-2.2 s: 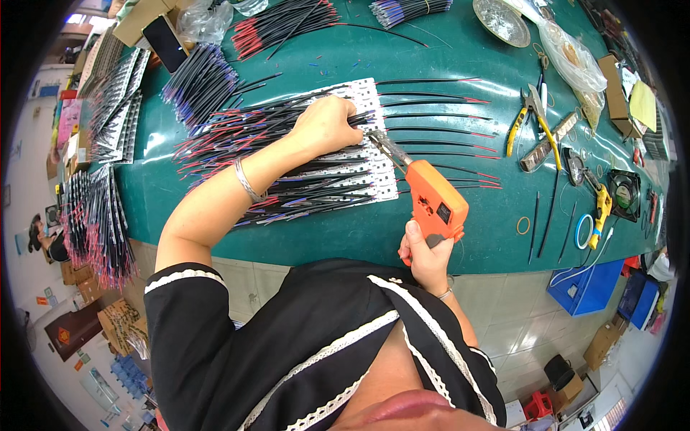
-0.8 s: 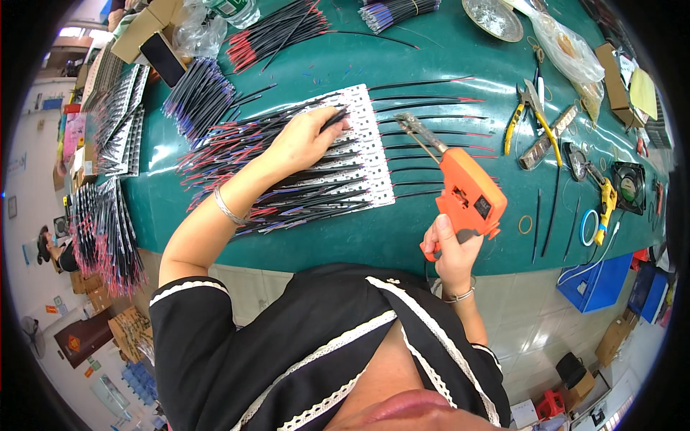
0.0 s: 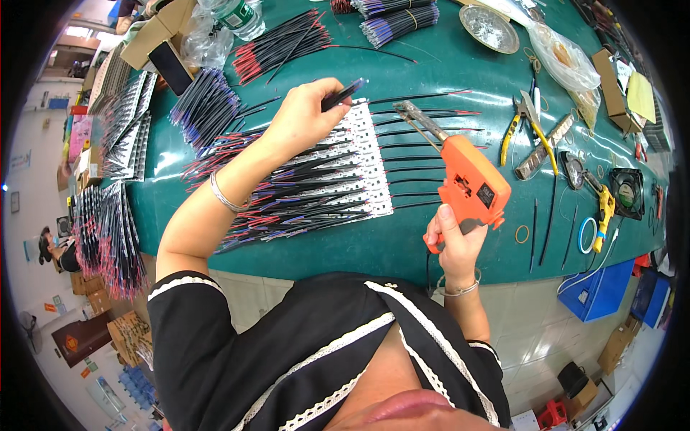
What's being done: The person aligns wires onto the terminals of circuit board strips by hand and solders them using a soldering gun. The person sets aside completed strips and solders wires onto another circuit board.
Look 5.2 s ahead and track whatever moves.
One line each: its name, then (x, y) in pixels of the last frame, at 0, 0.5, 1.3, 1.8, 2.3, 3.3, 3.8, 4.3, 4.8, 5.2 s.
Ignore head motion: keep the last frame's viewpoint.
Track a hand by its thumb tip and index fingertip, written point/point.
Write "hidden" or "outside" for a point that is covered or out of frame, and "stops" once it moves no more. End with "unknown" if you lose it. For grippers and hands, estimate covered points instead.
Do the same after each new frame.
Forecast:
orange soldering gun: (471, 180) (431, 190) (423, 191) (411, 196) (439, 193) (419, 199) (457, 197) (498, 203) (511, 203) (482, 173)
bunch of black wires with blue tips: (341, 95) (344, 130) (352, 131) (358, 132) (360, 131) (360, 135) (359, 132) (377, 215) (408, 161) (334, 96)
left hand: (346, 108)/(343, 101) (340, 140)/(336, 133) (344, 142)/(340, 136) (346, 142)/(340, 136) (346, 141)/(341, 135) (348, 144)/(343, 137) (348, 141)/(344, 134) (396, 206)/(407, 202) (411, 172)/(418, 168) (340, 109)/(336, 97)
right hand: (445, 204)/(446, 185) (413, 216)/(414, 213) (403, 217)/(409, 209) (394, 225)/(406, 211) (416, 218)/(417, 218) (397, 224)/(405, 217) (431, 218)/(429, 219) (470, 219)/(471, 201) (480, 218)/(481, 199) (453, 199)/(452, 180)

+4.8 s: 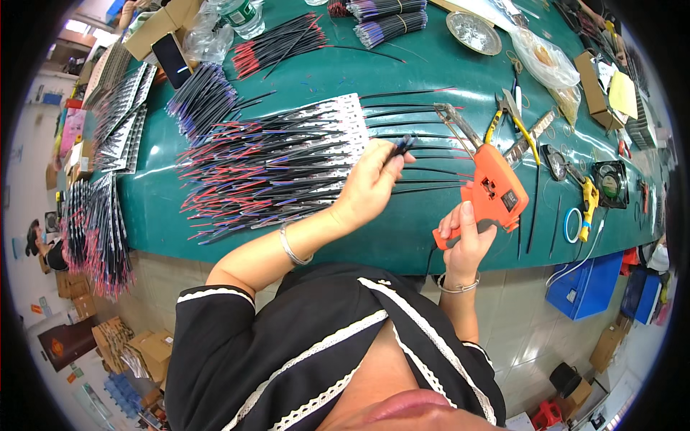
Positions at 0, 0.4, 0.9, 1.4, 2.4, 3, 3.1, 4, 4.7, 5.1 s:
orange soldering gun: (496, 186) (468, 159) (423, 163) (416, 161) (399, 170) (413, 170) (412, 170) (426, 172) (435, 144) (419, 150)
bunch of black wires with blue tips: (398, 149) (329, 88) (335, 117) (339, 117) (347, 111) (345, 111) (345, 112) (350, 116) (330, 88) (334, 99)
left hand: (401, 159)/(407, 157) (335, 101)/(331, 89) (332, 124)/(328, 116) (333, 124)/(329, 118) (334, 121)/(331, 117) (337, 122)/(332, 120) (336, 124)/(332, 120) (337, 125)/(336, 120) (328, 98)/(326, 91) (329, 107)/(325, 103)
right hand: (467, 201)/(467, 184) (441, 182)/(439, 167) (407, 186)/(404, 188) (399, 185)/(399, 187) (378, 199)/(389, 186) (392, 195)/(396, 195) (390, 195)/(394, 195) (401, 196)/(406, 190) (412, 167)/(411, 161) (399, 175)/(401, 172)

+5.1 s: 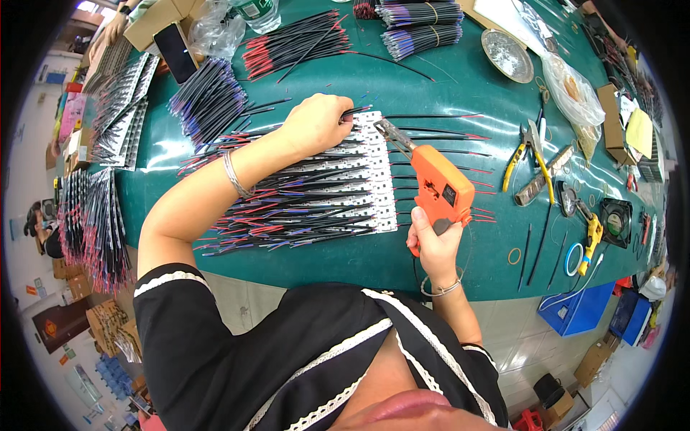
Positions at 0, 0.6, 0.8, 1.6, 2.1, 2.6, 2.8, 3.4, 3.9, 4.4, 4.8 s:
orange soldering gun: (441, 183) (429, 184) (426, 182) (423, 186) (429, 187) (426, 189) (423, 189) (454, 163) (447, 163) (436, 167) (429, 167)
bunch of black wires with blue tips: (354, 112) (361, 115) (361, 115) (367, 116) (361, 116) (363, 118) (363, 118) (348, 96) (344, 92) (348, 112) (351, 113)
left hand: (348, 121)/(344, 115) (351, 124)/(345, 121) (351, 123)/(344, 121) (351, 124)/(345, 121) (351, 126)/(344, 123) (353, 127)/(346, 123) (353, 127)/(346, 123) (351, 106)/(348, 103) (350, 104)/(348, 100) (348, 117)/(345, 109) (346, 119)/(345, 112)
right hand: (418, 207)/(419, 203) (405, 212)/(416, 199) (404, 208)/(408, 200) (397, 212)/(406, 202) (405, 211)/(408, 211) (401, 212)/(407, 207) (399, 214)/(409, 207) (429, 185)/(427, 186) (424, 186)/(423, 185) (414, 193)/(416, 188) (406, 193)/(407, 194)

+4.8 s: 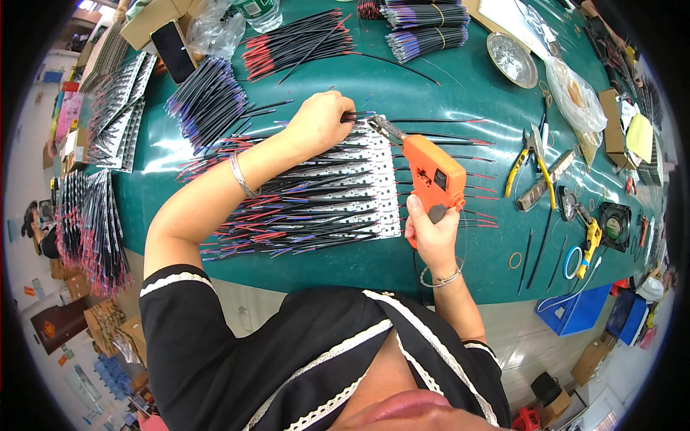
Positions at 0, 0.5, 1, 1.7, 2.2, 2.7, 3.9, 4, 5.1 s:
orange soldering gun: (433, 172) (426, 172) (432, 179) (429, 181) (446, 186) (503, 213) (546, 247) stops
white circuit board panel with wires: (317, 186) (317, 186) (317, 186) (317, 186) (317, 186) (317, 186) (317, 186) (317, 186) (298, 198)
bunch of black wires with blue tips: (354, 115) (357, 114) (359, 113) (360, 114) (361, 115) (351, 110) (356, 93) stops
left hand: (349, 122)/(348, 115) (350, 124)/(348, 118) (352, 120)/(349, 114) (352, 121)/(349, 116) (352, 121)/(349, 116) (352, 117)/(346, 111) (353, 133)/(341, 86) (346, 143)/(329, 98) (305, 289)/(317, 293)
right hand: (411, 198)/(411, 199) (404, 197)/(408, 196) (406, 204)/(409, 202) (402, 206)/(406, 206) (418, 206)/(420, 202) (477, 229)/(481, 217) (523, 277)/(544, 267) (515, 282)/(533, 271) (375, 138)/(386, 110)

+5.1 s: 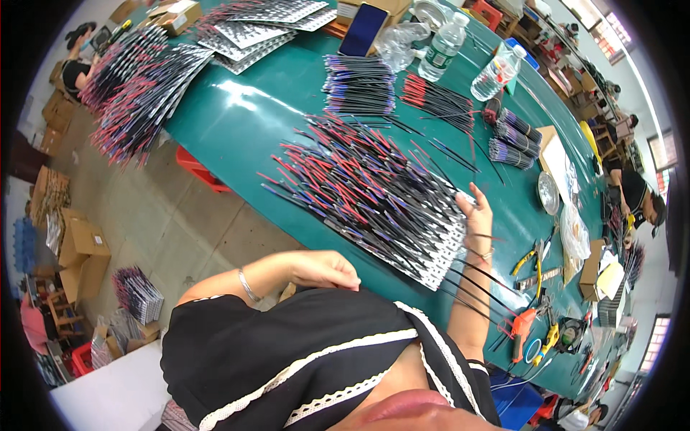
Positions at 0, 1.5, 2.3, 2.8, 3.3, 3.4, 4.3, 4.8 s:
white circuit board panel with wires: (383, 203) (157, 36) (152, 93) stops
white circuit board panel with wires: (270, 11) (270, 11) (270, 11) (277, 8) (276, 9) (270, 5) (445, 49) (437, 218)
left hand: (361, 273)/(360, 284) (175, 25)/(185, 18) (266, 16)/(265, 24) (266, 3)/(270, 2) outside outside outside (458, 175)/(451, 176)
right hand: (456, 196)/(467, 183) (351, 27)/(365, 10) (375, 136)/(378, 129) (427, 235)/(437, 219) (423, 270)/(437, 251) (421, 268)/(435, 250) (429, 260)/(440, 249) (504, 355)/(515, 351)

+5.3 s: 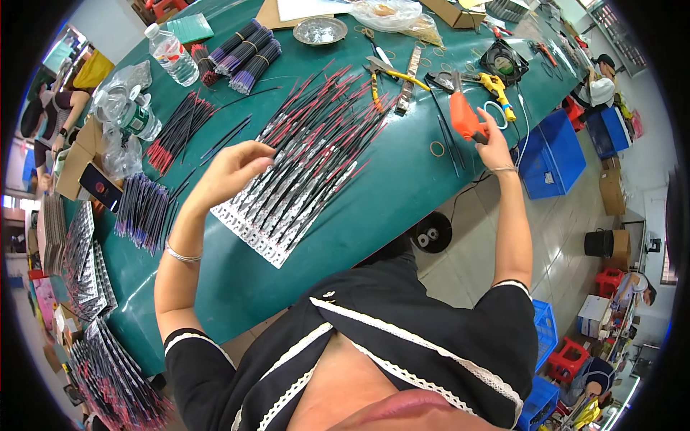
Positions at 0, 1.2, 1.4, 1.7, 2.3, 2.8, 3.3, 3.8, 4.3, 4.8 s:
orange soldering gun: (465, 116) (419, 151) (426, 148) (429, 143) (432, 138) (392, 160) (345, 136) (360, 155) (354, 243) (347, 248)
white circuit board panel with wires: (291, 178) (291, 178) (291, 178) (291, 178) (291, 178) (291, 178) (277, 185) (272, 180) stops
bunch of black wires with blue tips: hidden hidden hidden (173, 207) (134, 242) (198, 243) (242, 262) (232, 262) (256, 266) (262, 263)
left hand: (268, 161)/(272, 152) (319, 204)/(311, 188) (186, 209)/(168, 196) (177, 217)/(166, 210) (133, 234)/(133, 229) (199, 237)/(197, 234) (250, 249)/(250, 249) (245, 256)/(242, 259) (264, 264)/(261, 264) (268, 263)/(263, 263)
right hand: (481, 144)/(478, 108) (416, 167)/(393, 147) (417, 165)/(398, 144) (421, 160)/(405, 141) (425, 153)/(406, 132) (395, 181)/(376, 161) (344, 163)/(333, 144) (363, 182)/(352, 159) (372, 263)/(374, 266) (365, 271)/(366, 266)

